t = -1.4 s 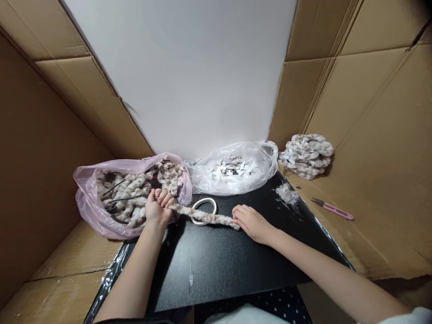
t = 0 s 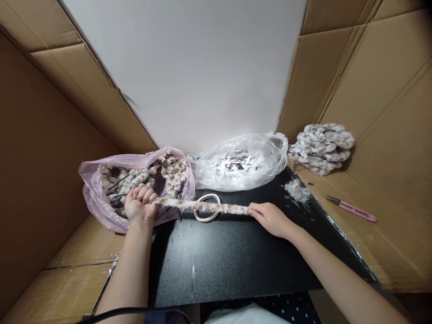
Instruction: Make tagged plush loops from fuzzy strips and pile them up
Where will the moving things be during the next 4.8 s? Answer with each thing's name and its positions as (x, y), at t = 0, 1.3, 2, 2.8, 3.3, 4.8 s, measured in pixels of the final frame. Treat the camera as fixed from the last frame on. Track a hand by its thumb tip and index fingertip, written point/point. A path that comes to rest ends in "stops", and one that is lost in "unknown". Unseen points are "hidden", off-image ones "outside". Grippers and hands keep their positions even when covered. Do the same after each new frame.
white and brown fuzzy strip: (203, 206) (201, 205) (203, 204) (202, 210) (187, 205) (213, 209)
left hand: (138, 186)/(134, 200) (129, 188)/(126, 203) (128, 190)/(124, 204) (144, 184)/(139, 199) (114, 190)/(109, 204) (152, 178)/(163, 188)
right hand: (250, 210)/(255, 220) (253, 208)/(259, 217) (255, 206)/(262, 215) (232, 215)/(230, 200) (201, 209)/(201, 208) (288, 191)/(279, 185)

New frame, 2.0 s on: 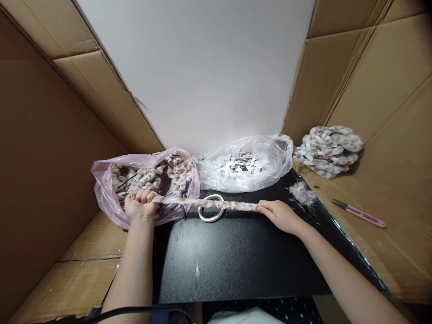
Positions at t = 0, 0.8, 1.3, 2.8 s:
white and brown fuzzy strip: (207, 203) (206, 209) (191, 205) (217, 209)
left hand: (136, 188)/(132, 202) (151, 183)/(146, 197) (123, 188)/(118, 201) (158, 177)/(169, 187)
right hand: (258, 207)/(265, 216) (235, 216)/(233, 200) (205, 209)/(205, 208) (292, 193)/(283, 187)

